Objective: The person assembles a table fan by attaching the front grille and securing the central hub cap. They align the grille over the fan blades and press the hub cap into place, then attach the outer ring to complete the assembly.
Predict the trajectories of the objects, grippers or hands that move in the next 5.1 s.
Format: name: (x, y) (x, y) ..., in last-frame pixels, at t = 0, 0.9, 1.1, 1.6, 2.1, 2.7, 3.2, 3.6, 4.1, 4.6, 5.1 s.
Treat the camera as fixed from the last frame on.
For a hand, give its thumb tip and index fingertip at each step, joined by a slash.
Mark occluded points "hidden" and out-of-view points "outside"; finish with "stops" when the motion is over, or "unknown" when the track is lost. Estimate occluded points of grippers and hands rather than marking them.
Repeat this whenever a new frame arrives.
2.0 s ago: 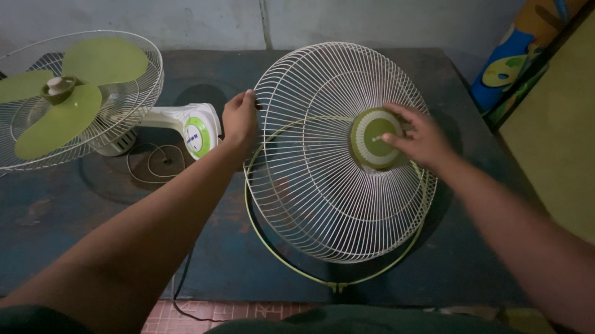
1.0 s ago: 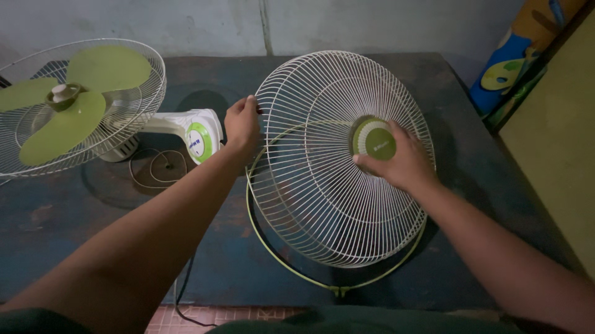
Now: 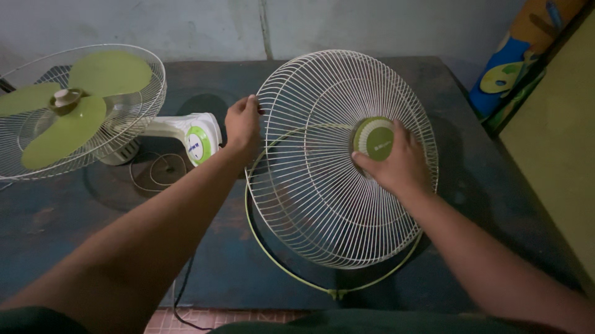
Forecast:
right hand: (354, 159)/(400, 121) (356, 164)/(399, 121) (354, 162)/(398, 119) (392, 147)/(390, 129) (388, 144)/(386, 122) (348, 163)/(395, 132) (357, 158)/(393, 132) (353, 160)/(400, 126) stops

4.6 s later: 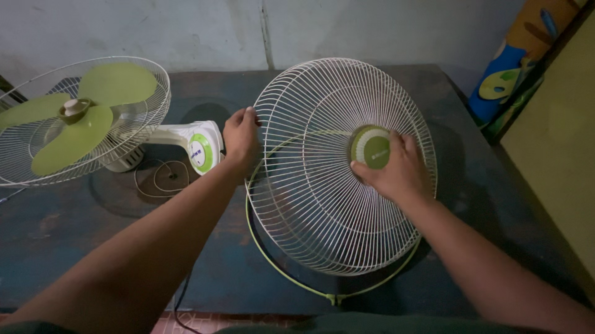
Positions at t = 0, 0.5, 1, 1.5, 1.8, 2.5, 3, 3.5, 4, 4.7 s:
white wire front fan grille: (341, 166) (341, 164) (342, 162) (345, 153) (346, 151) (340, 167) (336, 190) stops
round green and white hub cap: (375, 151) (372, 152) (370, 155) (374, 155) (374, 156) (357, 152) (340, 172) (342, 177) stops
left hand: (249, 109)/(258, 125) (247, 110)/(258, 124) (245, 112)/(252, 116) (251, 102)/(259, 115) (256, 96)/(264, 108) (252, 118)/(255, 131) (262, 154)/(250, 167) (286, 152)/(269, 147) (357, 195)/(356, 158) (352, 197)/(357, 159)
right hand: (351, 168)/(395, 133) (348, 167)/(395, 133) (393, 152)/(410, 113) (402, 151)/(424, 96) (400, 153)/(426, 100) (375, 151)/(400, 127) (355, 170)/(362, 159) (369, 172)/(369, 161) (366, 183)/(382, 157) (366, 182)/(380, 156)

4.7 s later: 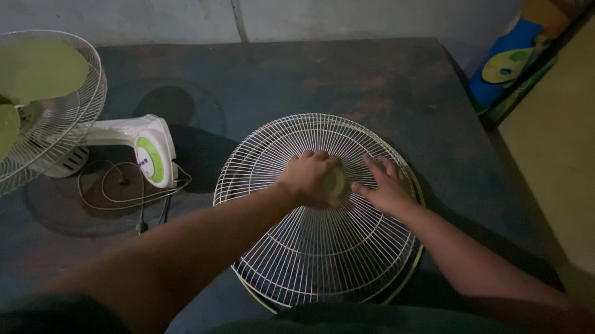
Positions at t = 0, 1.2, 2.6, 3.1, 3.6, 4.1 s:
left hand: (334, 208)/(341, 162) (329, 206)/(313, 151) (308, 199)/(299, 168) (304, 192)/(296, 164) (306, 197)/(300, 167) (304, 195)/(303, 169)
right hand: (351, 185)/(366, 154) (346, 187)/(360, 158) (317, 211)/(333, 156) (318, 208)/(335, 159) (320, 215)/(321, 160) (319, 207)/(323, 157)

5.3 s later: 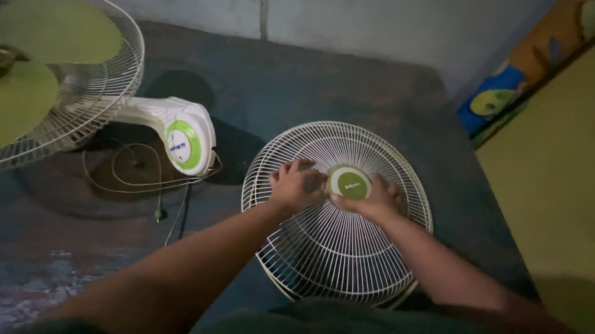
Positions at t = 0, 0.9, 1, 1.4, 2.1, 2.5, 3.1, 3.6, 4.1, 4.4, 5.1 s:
left hand: (326, 199)/(325, 181) (332, 199)/(322, 172) (334, 199)/(323, 174) (327, 201)/(325, 173) (327, 201)/(324, 173) (327, 201)/(324, 173) (336, 197)/(326, 173) (334, 195)/(331, 172) (345, 205)/(339, 165) (341, 202)/(338, 167) (340, 204)/(337, 169)
right hand: (333, 201)/(375, 175) (335, 206)/(373, 180) (334, 209)/(374, 179) (337, 212)/(367, 174) (337, 208)/(371, 171) (334, 210)/(369, 171) (336, 209)/(369, 173) (345, 215)/(373, 169) (354, 213)/(379, 161) (348, 215)/(372, 171) (347, 214)/(374, 169)

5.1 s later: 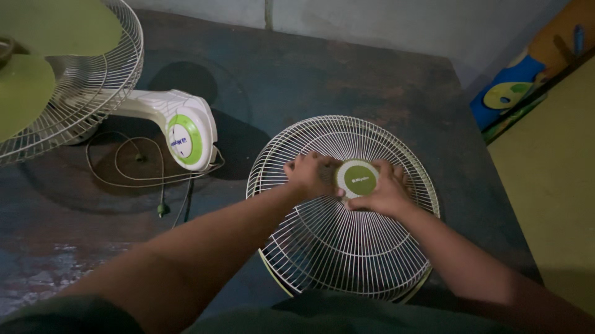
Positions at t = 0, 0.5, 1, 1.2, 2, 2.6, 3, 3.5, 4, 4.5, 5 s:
round green and white hub cap: (358, 182) (358, 183) (357, 185) (357, 186) (356, 182) (359, 175) (368, 166) (369, 169) (359, 181) (355, 184) (359, 188)
left hand: (342, 200)/(339, 165) (342, 204)/(335, 168) (345, 209)/(333, 170) (345, 204)/(335, 174) (335, 196)/(333, 171) (335, 197)/(333, 178) (345, 158)/(346, 163) (349, 168)/(354, 166) (333, 185)/(333, 179) (333, 184)/(332, 172) (341, 196)/(342, 169)
right hand: (348, 211)/(377, 166) (355, 216)/(367, 161) (348, 219)/(366, 163) (351, 218)/(365, 166) (335, 201)/(377, 171) (346, 200)/(373, 160) (380, 160)/(359, 161) (362, 182)/(374, 153) (346, 209)/(372, 157) (338, 212)/(367, 162) (352, 202)/(352, 175)

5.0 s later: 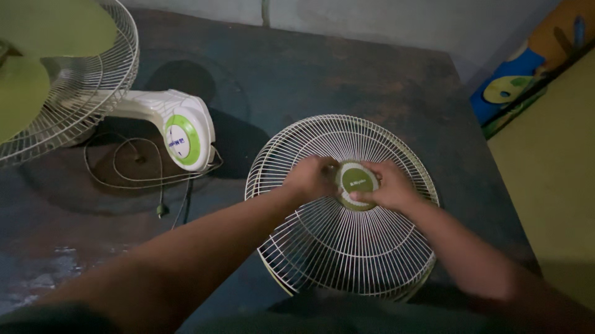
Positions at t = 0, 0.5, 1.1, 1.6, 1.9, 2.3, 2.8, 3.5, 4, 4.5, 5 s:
white wire front fan grille: (341, 208) (341, 208) (341, 208) (343, 207) (339, 208) (343, 195) (356, 185) (361, 192) (365, 193) (360, 196) (360, 198)
round green and white hub cap: (357, 186) (355, 189) (355, 187) (350, 182) (348, 179) (379, 161) (406, 160) (404, 157) (407, 159) stops
left hand: (339, 194)/(340, 166) (337, 203)/(340, 166) (338, 200)/(339, 167) (284, 162)/(252, 151) (266, 155)/(250, 169) (255, 123)/(267, 125) (307, 94)/(324, 103) (351, 125)/(363, 143) (354, 129)/(370, 150) (360, 118)/(378, 140) (358, 117)/(379, 142)
right hand: (351, 199)/(350, 172) (350, 207)/(357, 172) (347, 206)/(354, 168) (334, 203)/(360, 160) (335, 198)/(360, 158) (361, 173)/(388, 146) (396, 167)/(417, 142) (395, 166)/(412, 142) (398, 166)/(413, 146) (393, 170)/(409, 145) (391, 171)/(419, 146)

